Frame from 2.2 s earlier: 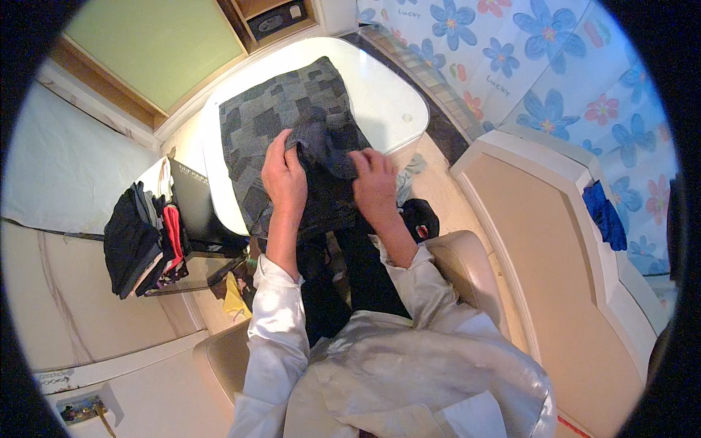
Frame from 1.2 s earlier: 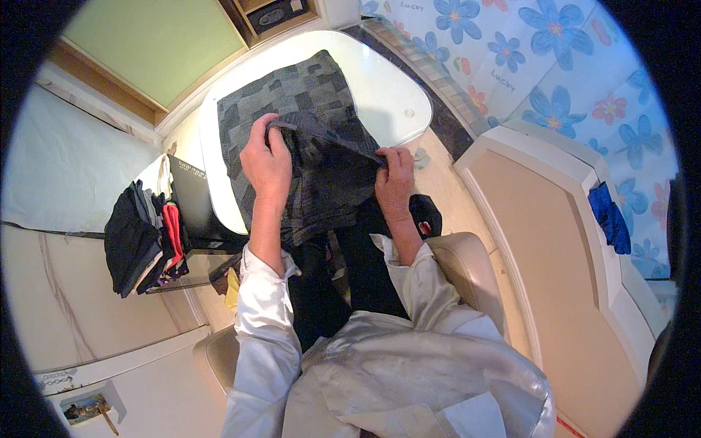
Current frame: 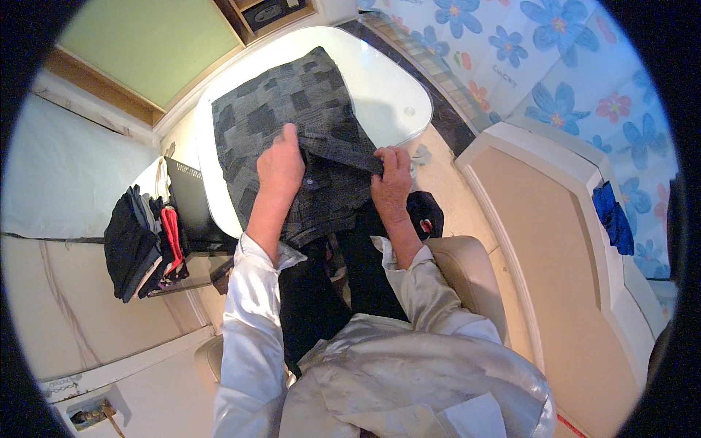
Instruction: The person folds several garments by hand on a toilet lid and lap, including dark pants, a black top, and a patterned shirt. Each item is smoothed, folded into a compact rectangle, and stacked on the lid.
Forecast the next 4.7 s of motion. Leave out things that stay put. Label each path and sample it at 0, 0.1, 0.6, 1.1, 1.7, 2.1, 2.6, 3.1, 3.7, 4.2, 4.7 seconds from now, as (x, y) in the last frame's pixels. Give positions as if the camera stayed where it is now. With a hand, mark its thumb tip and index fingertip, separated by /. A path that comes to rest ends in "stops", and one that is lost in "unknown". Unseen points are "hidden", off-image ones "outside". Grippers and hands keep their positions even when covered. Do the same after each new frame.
left hand: (290, 148)/(288, 136) (286, 145)/(281, 137) (286, 161)/(282, 153) (298, 145)/(307, 137) (330, 169)/(277, 149) (312, 165)/(280, 150) (308, 148)/(298, 146) (321, 134)/(309, 120) (307, 139)/(307, 119) (336, 172)/(339, 157) (316, 187)/(303, 166)
right hand: (378, 172)/(377, 153) (376, 174)/(375, 155) (374, 176)/(364, 159) (373, 176)/(365, 158) (372, 175)/(364, 158) (371, 176)/(362, 159) (378, 176)/(380, 162) (350, 120)/(353, 106) (375, 136)/(380, 125) (381, 180)/(387, 167) (373, 177)/(375, 158)

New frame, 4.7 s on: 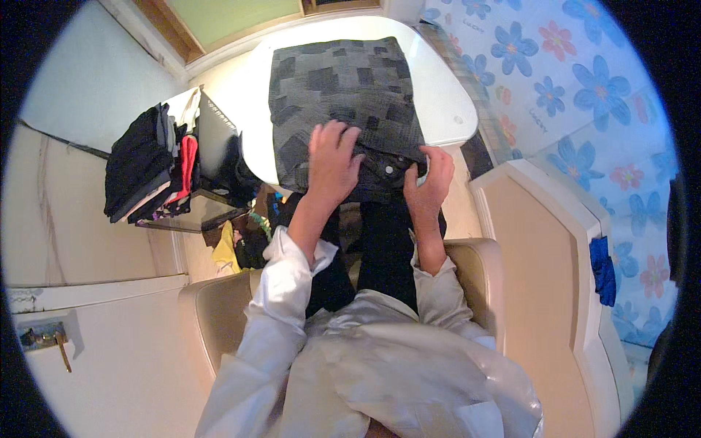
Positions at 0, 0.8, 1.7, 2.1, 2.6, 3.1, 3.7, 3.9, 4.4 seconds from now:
left hand: (355, 158)/(352, 134) (331, 173)/(328, 152) (329, 163)/(327, 149) (323, 150)/(316, 135) (278, 123)/(274, 118) (284, 120)/(278, 122) (283, 119)/(277, 122) (286, 120)/(275, 115) (335, 149)/(330, 123)
right hand: (411, 165)/(420, 149) (371, 167)/(366, 152) (363, 169)/(358, 154) (364, 170)/(359, 156) (336, 195)/(325, 173) (337, 186)/(325, 169) (354, 185)/(345, 171) (352, 187)/(342, 171) (372, 175)/(369, 159)

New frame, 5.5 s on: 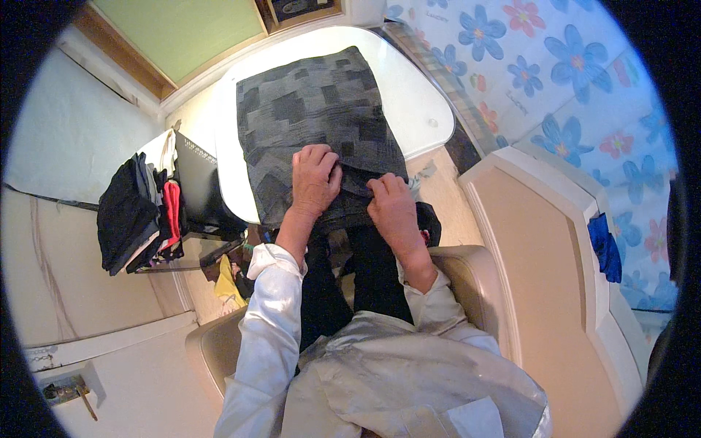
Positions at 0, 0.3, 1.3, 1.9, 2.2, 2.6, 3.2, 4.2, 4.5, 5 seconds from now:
dark gray patchwork shirt: (318, 127) (317, 131) (315, 138) (319, 153) (325, 200) (316, 157) (322, 159) (318, 152) stops
left hand: (336, 167)/(336, 156) (340, 177)/(337, 160) (272, 216)/(283, 191) (267, 231)/(280, 213) (261, 276)/(272, 262) (246, 158)/(245, 155) (257, 151)/(249, 152) (252, 182)/(244, 181) (244, 194)/(243, 191) (255, 178)/(233, 174)
right hand: (373, 199)/(370, 184) (374, 192)/(367, 175) (405, 172)/(376, 160) (402, 188)/(376, 180) (415, 227)/(392, 218) (383, 124)/(381, 116) (383, 128)/(388, 120) (390, 162)/(410, 159) (395, 155)/(406, 157) (390, 130)/(406, 121)

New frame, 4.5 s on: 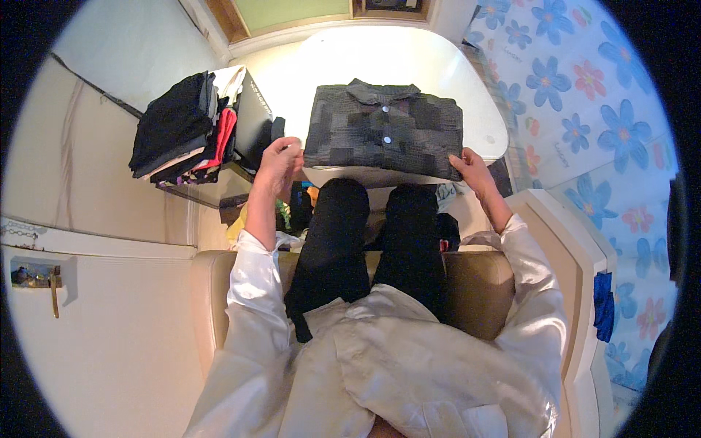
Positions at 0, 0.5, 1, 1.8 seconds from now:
left hand: (301, 142)/(300, 140) (316, 132)/(295, 122) (327, 111)/(311, 99) (328, 107)/(322, 91)
right hand: (448, 156)/(456, 162) (450, 133)/(465, 132) (441, 119)/(453, 106) (442, 119)/(447, 112)

